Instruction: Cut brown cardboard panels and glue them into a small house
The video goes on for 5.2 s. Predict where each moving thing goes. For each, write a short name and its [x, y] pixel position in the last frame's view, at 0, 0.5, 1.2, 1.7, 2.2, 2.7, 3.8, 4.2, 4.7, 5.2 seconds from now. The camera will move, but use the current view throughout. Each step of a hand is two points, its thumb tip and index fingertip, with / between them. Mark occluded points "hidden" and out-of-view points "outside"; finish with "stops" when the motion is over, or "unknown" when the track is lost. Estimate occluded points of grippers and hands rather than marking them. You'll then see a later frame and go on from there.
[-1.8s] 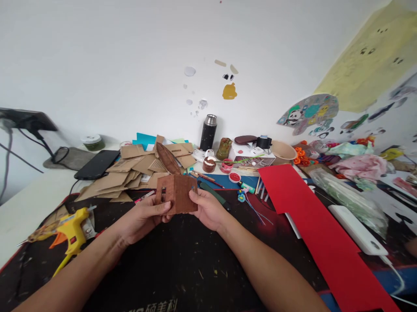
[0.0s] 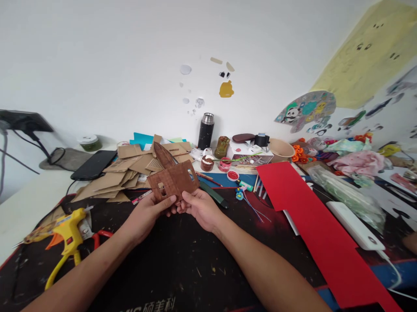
brown cardboard panel with two window cutouts: [173, 181] [172, 182] [174, 181] [172, 182] [172, 182] [174, 179] [176, 190] [174, 197] [175, 206] [176, 201]
left hand: [179, 197]/[177, 202] [180, 199]/[179, 203] [178, 198]/[178, 201] [178, 200]/[177, 203] [177, 199]/[175, 204] [174, 195]/[172, 198] [169, 198]/[169, 194] [161, 185]/[162, 186] [167, 190]/[167, 192] [164, 189]/[164, 190]
right hand: [182, 192]/[183, 206] [180, 196]/[181, 203] [184, 190]/[186, 205] [183, 192]/[185, 204] [182, 192]/[183, 207] [187, 187]/[187, 204] [196, 180]/[190, 187] [194, 181]/[187, 189] stops

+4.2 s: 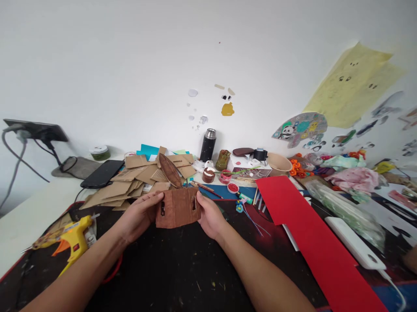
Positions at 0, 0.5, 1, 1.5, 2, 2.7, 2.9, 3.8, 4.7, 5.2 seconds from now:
brown cardboard panel with two window cutouts: [178, 207] [178, 215] [179, 211] [174, 202] [168, 197] [177, 204] [174, 206] [181, 197] [100, 158] [30, 148]
left hand: [166, 195]/[167, 196] [172, 200]/[171, 202] [169, 199]/[169, 200] [161, 190]/[162, 191] [156, 188]/[158, 187] [167, 195]/[169, 194] [166, 198]/[165, 197] [163, 200]/[176, 207] [86, 163]/[87, 159] [16, 161]/[23, 151]
right hand: [197, 192]/[190, 200] [196, 194]/[192, 199] [196, 193]/[190, 197] [196, 192]/[188, 197] [198, 190]/[190, 194] [196, 193]/[190, 197] [195, 193]/[187, 199] [201, 189]/[195, 194] [136, 227]/[142, 225] [99, 254]/[108, 243]

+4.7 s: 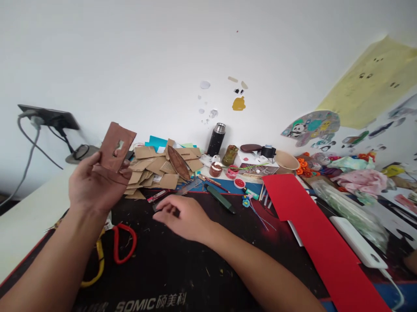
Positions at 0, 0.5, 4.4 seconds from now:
brown cardboard panel with two window cutouts: [117, 147] [54, 134] [175, 222]
left hand: [104, 152]/[104, 148] [40, 146]/[47, 136] [165, 246]/[177, 232]
right hand: [151, 215]/[155, 213] [115, 238]/[123, 229] unknown

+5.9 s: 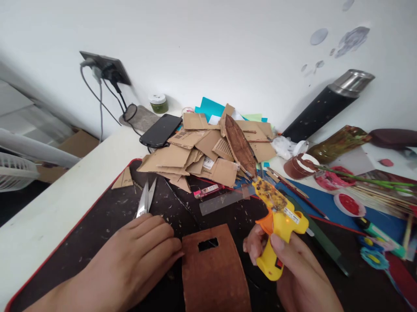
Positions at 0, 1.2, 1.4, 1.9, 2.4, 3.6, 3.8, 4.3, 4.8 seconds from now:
yellow hot glue gun: [279, 220] [275, 222] [274, 221] [274, 222] [274, 223] [295, 218] [291, 218] [284, 219] [284, 219]
left hand: [176, 248]/[181, 253] [182, 238]/[191, 202] [180, 277]/[207, 252] [170, 272]/[202, 254] [151, 204]/[160, 183] [171, 187]/[172, 188] [168, 185]/[173, 188] [165, 186]/[172, 190] [166, 189]/[169, 193]
right hand: [272, 229]/[258, 246] [268, 233]/[255, 246] [266, 232]/[254, 246] [264, 233]/[252, 249] [264, 235]/[252, 251] [284, 223]/[272, 234] [282, 224]/[269, 230] [275, 227]/[265, 235] [274, 228]/[265, 239]

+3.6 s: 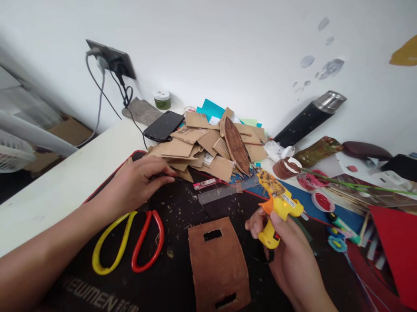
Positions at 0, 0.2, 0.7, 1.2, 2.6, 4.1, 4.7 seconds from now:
yellow hot glue gun: [279, 205] [276, 205] [270, 205] [270, 206] [268, 207] stops
right hand: [270, 209]/[260, 219] [268, 209]/[258, 216] [263, 211]/[254, 219] [262, 212]/[253, 223] [260, 213]/[250, 224] stops

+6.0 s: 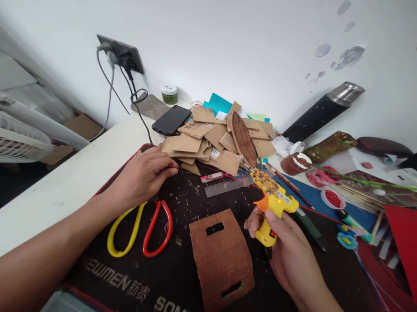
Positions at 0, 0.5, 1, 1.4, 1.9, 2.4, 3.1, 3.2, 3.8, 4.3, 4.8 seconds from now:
yellow hot glue gun: [275, 200] [275, 200] [319, 195] [335, 200] [324, 197] [315, 197] [309, 198] [309, 199] [289, 205] [296, 202] [292, 203]
left hand: [178, 166]/[175, 175] [178, 166]/[176, 173] [173, 157]/[173, 160] [175, 159]/[176, 162] [175, 162]/[175, 167] [173, 163]/[182, 167] [177, 172]/[177, 174] [175, 168]/[175, 172] [203, 191]/[198, 191] [177, 162]/[172, 169] [200, 188]/[197, 187]
right hand: [266, 206]/[256, 217] [267, 207]/[256, 216] [306, 194]/[290, 198] [320, 197]/[302, 200] [310, 199]/[293, 202] [300, 198]/[286, 205] [298, 199]/[283, 203] [296, 200]/[281, 203] [278, 209]/[261, 213] [285, 207]/[266, 210] [281, 208]/[262, 213]

